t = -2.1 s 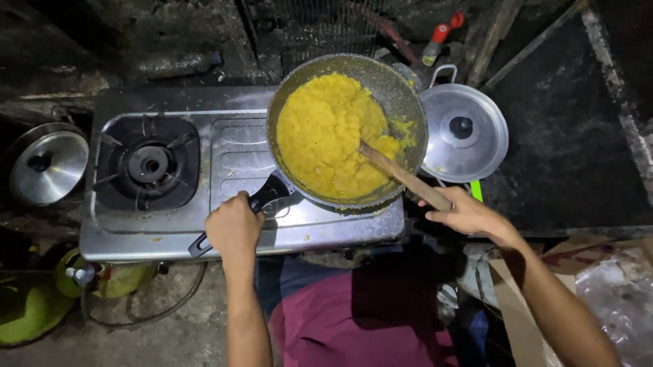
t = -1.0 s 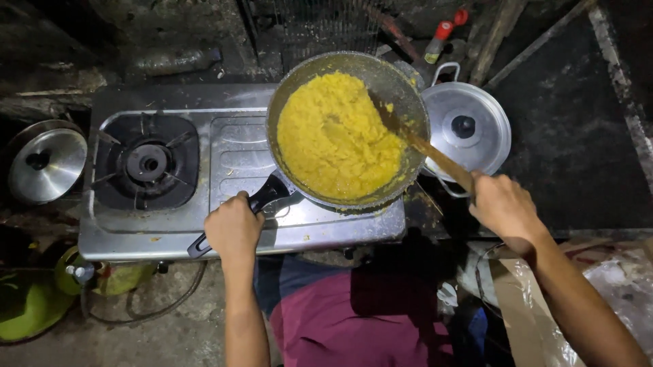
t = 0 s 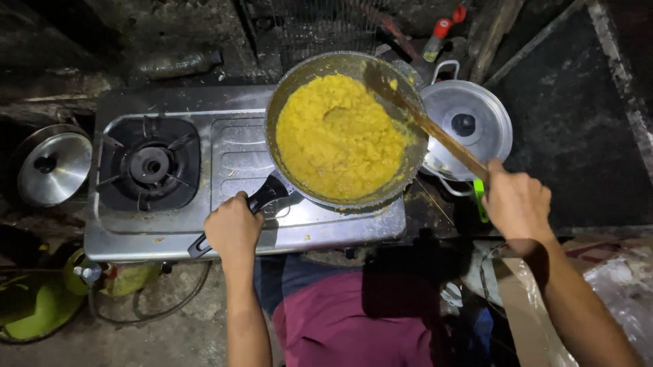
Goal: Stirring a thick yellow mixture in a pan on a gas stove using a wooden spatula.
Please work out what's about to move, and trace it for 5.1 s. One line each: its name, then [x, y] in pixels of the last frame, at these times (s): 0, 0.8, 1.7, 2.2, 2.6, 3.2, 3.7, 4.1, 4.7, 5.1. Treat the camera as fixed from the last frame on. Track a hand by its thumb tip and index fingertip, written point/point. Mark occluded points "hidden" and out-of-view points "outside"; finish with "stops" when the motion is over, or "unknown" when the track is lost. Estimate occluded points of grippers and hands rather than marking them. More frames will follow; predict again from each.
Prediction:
wooden spatula: [425, 123] [380, 168] [407, 169] [399, 150] [438, 140] [402, 165] [442, 123] [441, 163] [398, 178] [399, 158]
right hand: [488, 193]/[493, 173] [432, 220]/[432, 195] [451, 210]/[441, 207] [474, 196]/[471, 175] [508, 191]/[506, 169] [425, 211]/[431, 209] [518, 185]/[525, 156] [497, 201]/[496, 201] [417, 219]/[418, 210] [472, 203]/[469, 189]

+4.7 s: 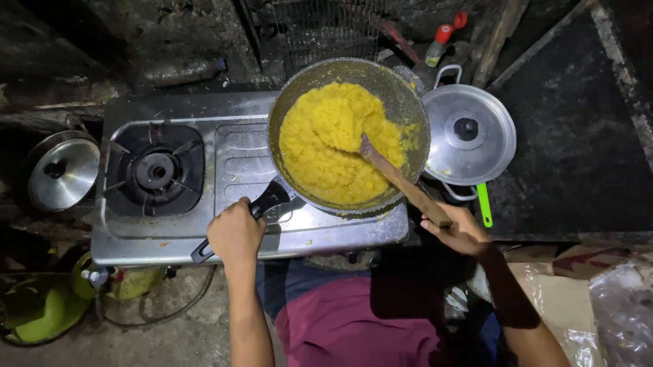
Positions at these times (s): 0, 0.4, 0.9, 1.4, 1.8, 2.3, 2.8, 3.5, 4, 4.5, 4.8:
wooden spatula: [400, 181] [401, 161] [456, 142] [408, 186] [387, 177] [394, 166] [453, 135] [392, 199] [363, 178] [399, 172] [450, 137]
right hand: [420, 223]/[421, 213] [476, 207]/[472, 192] [525, 186]/[523, 165] [446, 218]/[447, 219] [419, 233]/[412, 230] [421, 247]/[414, 231] [540, 164]/[523, 150] [413, 237]/[413, 232] [397, 250]/[381, 237] [432, 245]/[433, 229] [527, 195]/[524, 172]

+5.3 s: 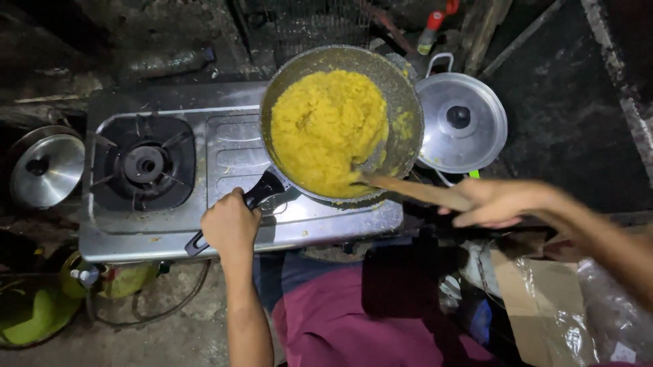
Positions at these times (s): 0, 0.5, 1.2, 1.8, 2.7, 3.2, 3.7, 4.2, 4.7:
wooden spatula: [408, 189] [367, 196] [369, 179] [458, 168] [360, 181] [387, 187] [417, 151] [411, 154] [442, 126]
right hand: [460, 225]/[441, 216] [387, 241]/[375, 228] [403, 261]/[393, 232] [523, 205]/[501, 184] [387, 242]/[367, 227] [413, 244]/[415, 226] [493, 217]/[479, 187] [474, 212]/[468, 182] [520, 187]/[516, 174]

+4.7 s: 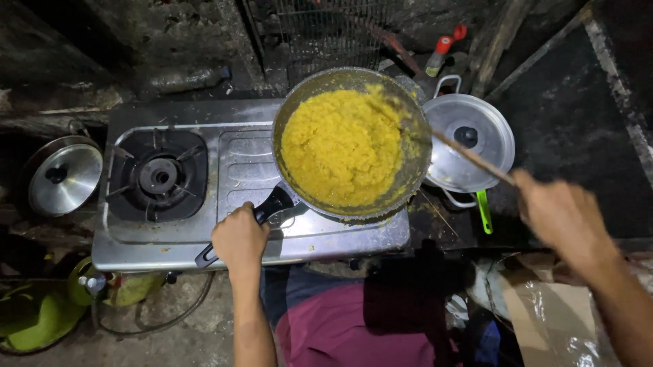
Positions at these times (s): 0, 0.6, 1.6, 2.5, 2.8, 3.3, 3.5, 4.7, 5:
wooden spatula: [449, 143] [453, 192] [358, 183] [363, 80] [365, 44] [314, 133] [281, 189] [313, 154] [347, 211]
left hand: [260, 225]/[251, 221] [257, 226]/[250, 219] [256, 226]/[248, 219] [254, 222]/[251, 213] [260, 218]/[257, 210] [261, 207]/[267, 202] [256, 210]/[252, 212] [254, 221]/[250, 217] [254, 219]/[252, 213]
right hand: [527, 205]/[523, 192] [522, 219]/[506, 211] [394, 276]/[377, 259] unknown

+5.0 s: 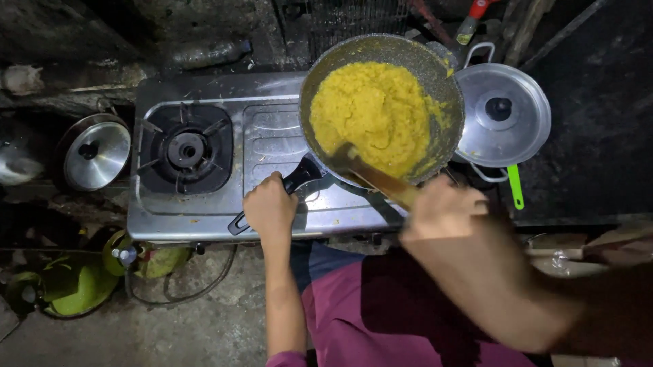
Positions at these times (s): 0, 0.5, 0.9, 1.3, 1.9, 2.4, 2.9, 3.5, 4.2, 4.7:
wooden spatula: [383, 182] [491, 163] [513, 144] [465, 154] [435, 160] [422, 138] [430, 150] [467, 143] [465, 168] [479, 167]
right hand: [453, 221]/[444, 208] [595, 195]/[578, 154] [587, 164]/[623, 145] [521, 186]/[514, 172] [470, 190]/[464, 173] [464, 199]/[458, 197] [480, 212]/[465, 216] [504, 200]/[504, 186] [538, 214]/[545, 212] [563, 204]/[554, 177]

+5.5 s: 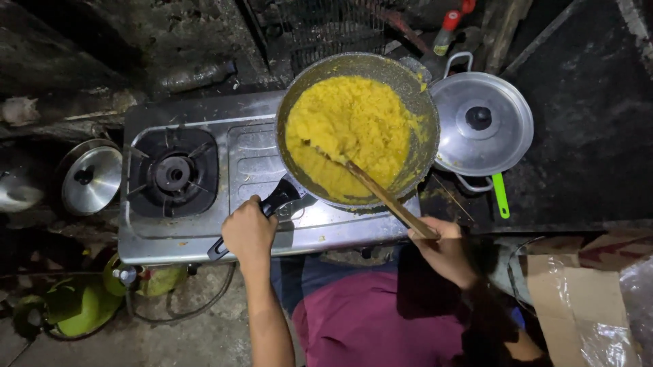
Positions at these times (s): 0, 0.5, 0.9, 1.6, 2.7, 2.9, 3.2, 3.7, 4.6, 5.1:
wooden spatula: [371, 187] [380, 166] [385, 156] [429, 174] [493, 161] [499, 124] [504, 104] [507, 103] [467, 73] [479, 106]
right hand: [412, 233]/[408, 226] [410, 239]/[395, 238] [407, 241]/[402, 234] [471, 233]/[481, 222] [556, 220]/[571, 189] [581, 183]/[584, 164] [590, 159]/[595, 149] [589, 153]/[598, 146] [549, 105]/[552, 69] [590, 100]/[574, 66]

